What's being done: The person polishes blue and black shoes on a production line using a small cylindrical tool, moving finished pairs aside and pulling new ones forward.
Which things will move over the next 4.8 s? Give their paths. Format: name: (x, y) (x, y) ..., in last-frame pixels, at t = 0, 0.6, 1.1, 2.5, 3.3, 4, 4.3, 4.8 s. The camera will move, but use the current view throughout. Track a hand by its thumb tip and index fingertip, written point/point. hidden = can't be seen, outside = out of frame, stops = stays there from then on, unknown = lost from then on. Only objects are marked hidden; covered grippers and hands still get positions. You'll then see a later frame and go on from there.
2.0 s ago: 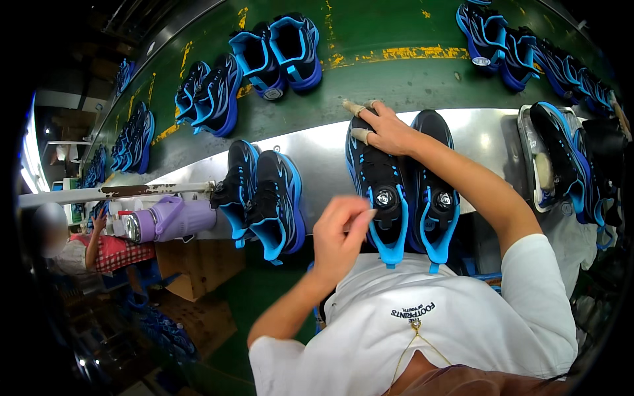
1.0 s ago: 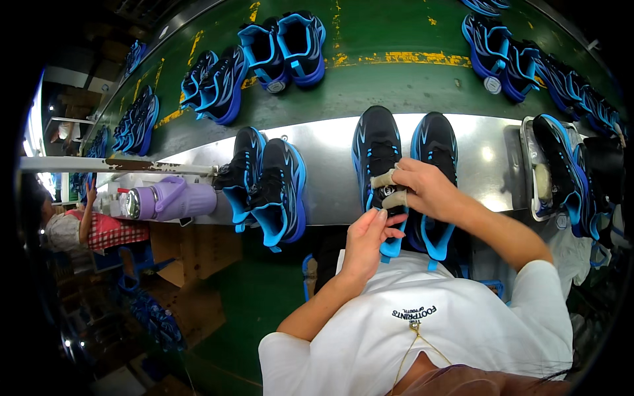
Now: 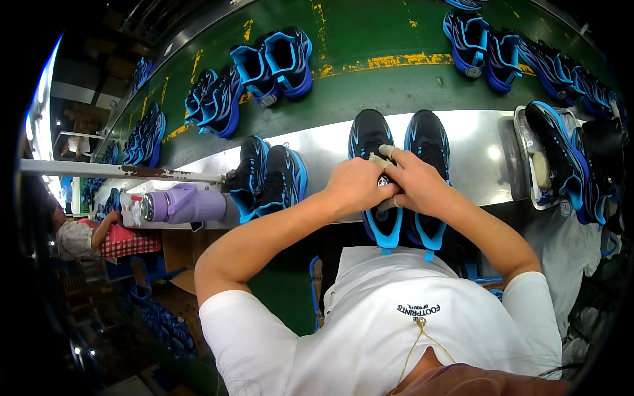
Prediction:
black and blue sneaker with tag: (374, 178) (371, 182) (375, 184) (334, 60) stops
black and blue sneaker with tag: (255, 71) (255, 71) (255, 71) (248, 82) (369, 192) (369, 188) (370, 189) (367, 177)
black and blue sneaker: (289, 62) (289, 62) (289, 62) (276, 63) (433, 210) (432, 211) (435, 213) (437, 204)
left hand: (398, 190)/(371, 189) (376, 214)/(389, 210) (379, 216)/(389, 206) (286, 93)/(272, 83) (378, 220)/(368, 197) (368, 214)/(384, 201) (372, 198)/(383, 181) (381, 187)/(382, 172)
right hand: (391, 203)/(375, 161) (392, 199)/(375, 177) (384, 196)/(374, 179) (442, 174)/(437, 166) (431, 193)/(415, 171) (438, 200)/(422, 181) (436, 187)/(423, 165) (439, 204)/(422, 182)

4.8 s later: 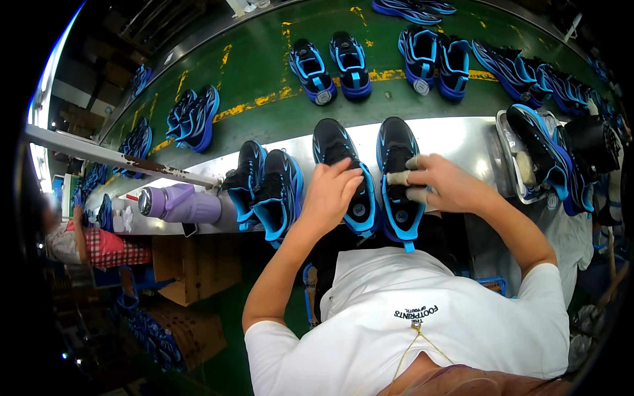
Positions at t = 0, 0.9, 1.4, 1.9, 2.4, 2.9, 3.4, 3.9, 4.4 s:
black and blue sneaker: (400, 180) (406, 176) (409, 174) (409, 173) (410, 173) (410, 172) (410, 172) (411, 172) (409, 178)
left hand: (357, 186)/(358, 172) (365, 183)/(360, 166) (365, 187)/(364, 164) (365, 184)/(367, 167) (363, 182)/(363, 161) (360, 185)/(361, 164) (361, 179)/(361, 164) (413, 206)/(418, 208) (413, 193)/(415, 200)
right hand: (415, 199)/(397, 179) (409, 189)/(400, 175) (413, 193)/(405, 183) (414, 192)/(409, 180) (413, 192)/(408, 175) (415, 194)/(407, 174) (413, 193)/(411, 177) (416, 192)/(407, 175) (394, 152)/(385, 148)

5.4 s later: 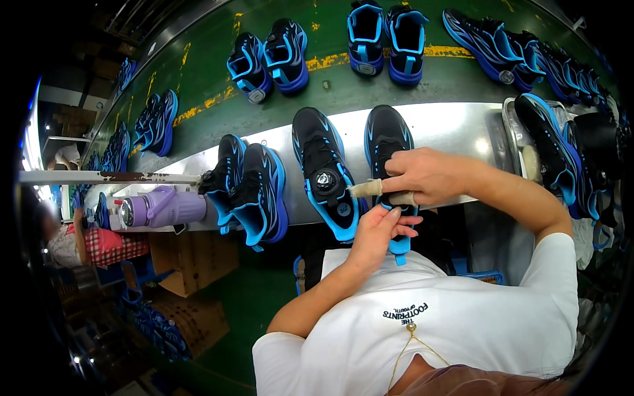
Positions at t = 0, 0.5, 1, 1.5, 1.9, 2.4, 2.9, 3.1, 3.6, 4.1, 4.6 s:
black and blue sneaker with tag: (325, 174) (325, 174) (322, 175) (326, 176) (325, 175) (328, 175) (323, 153) (318, 102) (268, 50) stops
black and blue sneaker: (391, 178) (391, 179) (390, 182) (390, 182) (390, 182) (390, 182) (393, 172) (377, 108) (303, 58) stops
black and blue sneaker with tag: (366, 38) (366, 38) (366, 38) (366, 38) (366, 38) (366, 38) (349, 38) (394, 38) (384, 104) (348, 156) (351, 157)
black and blue sneaker: (405, 45) (405, 45) (405, 45) (405, 45) (405, 45) (405, 45) (372, 39) (422, 42) (419, 103) (392, 171) (396, 167)
left hand: (396, 206)/(409, 207) (398, 207)/(409, 209) (340, 187)/(323, 165) (335, 194)/(334, 162) (331, 194)/(333, 166) (338, 203)/(332, 180) (391, 230)/(390, 205) (369, 152)/(367, 129) (356, 133)/(337, 97) (349, 179)/(361, 157) (359, 182)/(369, 157)
right hand: (404, 200)/(365, 186) (399, 200)/(370, 182) (353, 131)/(345, 97) (305, 142)/(299, 106) (305, 142)/(299, 104) (311, 134)/(303, 102) (348, 62)/(360, 43) (406, 59)/(415, 42) (402, 135)/(406, 117) (409, 175)/(387, 143) (415, 179)/(399, 150)

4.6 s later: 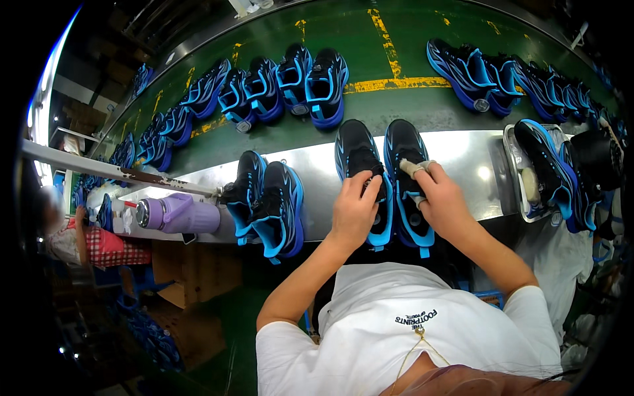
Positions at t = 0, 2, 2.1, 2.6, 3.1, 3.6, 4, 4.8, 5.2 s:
black and blue sneaker with tag: (363, 182) (374, 185) (374, 186) (378, 184) stops
black and blue sneaker: (409, 183) (424, 183) (424, 184) (427, 182) (426, 181) (428, 179) (430, 178) (432, 176) (437, 180)
left hand: (372, 203)/(382, 180) (382, 200)/(389, 180) (382, 201)/(388, 180) (382, 191)/(388, 171) (434, 225)/(436, 220) (439, 202)/(447, 202) (440, 201)/(450, 203) (444, 202)/(451, 205) (449, 214)/(451, 215)
right hand: (422, 200)/(409, 173) (436, 201)/(431, 186) (436, 201)/(432, 186) (437, 197)/(433, 183) (438, 197)/(437, 178) (440, 192)/(416, 174) (443, 189)/(418, 162) (443, 193)/(420, 162) (449, 165)/(435, 137)

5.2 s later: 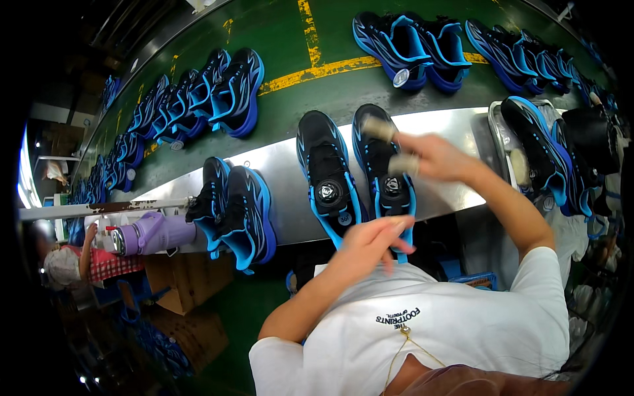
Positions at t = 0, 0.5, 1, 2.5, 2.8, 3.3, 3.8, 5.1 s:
left hand: (394, 227)/(401, 224) (335, 198)/(334, 177) (331, 202)/(339, 178) (346, 205)/(351, 208) (335, 203)/(353, 200) (345, 205)/(350, 213) (340, 203)/(353, 200) (347, 206)/(361, 199)
right hand: (397, 165)/(379, 130) (326, 134)/(316, 98) (300, 144)/(291, 119) (308, 140)/(295, 122) (314, 131)/(310, 128) (314, 138)/(302, 125) (346, 198)/(330, 192) (350, 202)/(339, 194)

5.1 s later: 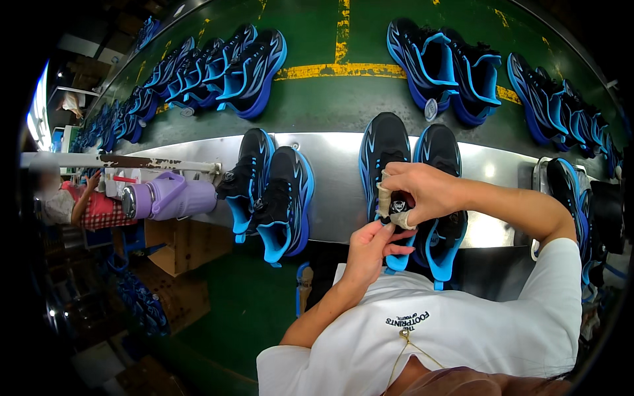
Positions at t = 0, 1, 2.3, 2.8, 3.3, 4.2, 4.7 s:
black and blue sneaker with tag: (387, 188) (395, 187) (330, 77) stops
black and blue sneaker: (440, 203) (441, 199) (357, 63) stops
black and blue sneaker with tag: (421, 67) (421, 67) (421, 67) (408, 182) (418, 185) (425, 184) (426, 184)
black and blue sneaker: (473, 78) (473, 78) (482, 202) (462, 195) (464, 194) (467, 195) (470, 194)
left hand: (390, 222)/(404, 217) (427, 258)/(432, 242) (386, 204)/(383, 153) (390, 191)/(412, 182) (408, 197)/(423, 188) (421, 198)/(427, 185) (415, 190)/(425, 180)
right hand: (399, 221)/(389, 209) (437, 147)/(434, 122) (461, 215)/(476, 175) (443, 197)/(447, 182) (448, 211)/(446, 192) (460, 210)/(464, 196) (454, 207)/(457, 194)

